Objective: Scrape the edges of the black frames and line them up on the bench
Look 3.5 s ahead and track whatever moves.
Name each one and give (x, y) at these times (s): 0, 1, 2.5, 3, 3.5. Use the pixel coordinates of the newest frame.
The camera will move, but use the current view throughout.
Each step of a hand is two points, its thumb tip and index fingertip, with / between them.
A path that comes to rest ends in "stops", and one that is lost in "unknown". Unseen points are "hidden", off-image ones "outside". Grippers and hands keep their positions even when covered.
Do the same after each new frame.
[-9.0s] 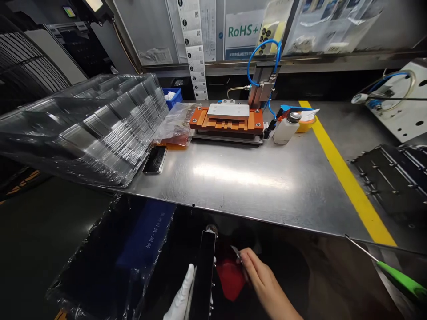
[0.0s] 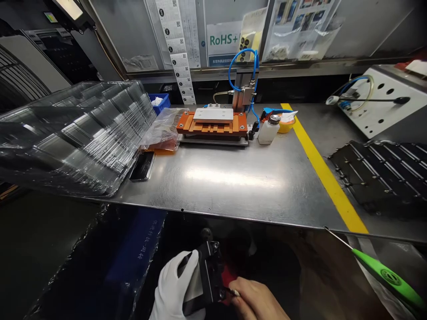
black frame with metal plate: (197, 284) (202, 291) (177, 269) (179, 273) (176, 275)
small scraping knife: (236, 292) (240, 272) (229, 304) (243, 266) (242, 263)
left hand: (191, 289)/(194, 251) (188, 288)/(198, 263) (170, 267)/(201, 244) (168, 281)/(200, 251) (168, 286)/(207, 258)
right hand: (231, 298)/(230, 306) (225, 277)/(238, 284) (225, 274)/(209, 290) (233, 272)/(224, 256) (235, 271)/(224, 257)

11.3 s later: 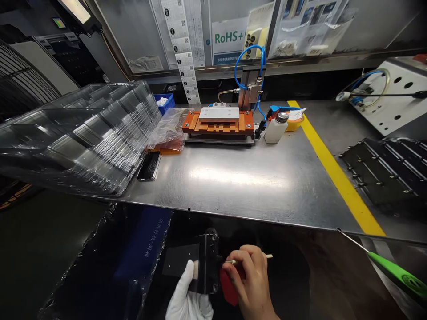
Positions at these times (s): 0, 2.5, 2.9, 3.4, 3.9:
black frame with metal plate: (182, 264) (164, 276) (168, 262) (168, 264) (171, 259)
small scraping knife: (246, 260) (227, 288) (256, 266) (261, 262) (260, 258)
left hand: (184, 260)/(199, 255) (190, 264)/(202, 257) (202, 269)/(205, 260) (201, 260)/(206, 262) (202, 260)/(214, 258)
right hand: (230, 264)/(229, 262) (220, 276)/(223, 299) (229, 271)/(229, 263) (224, 270)/(238, 270) (223, 277)/(235, 270)

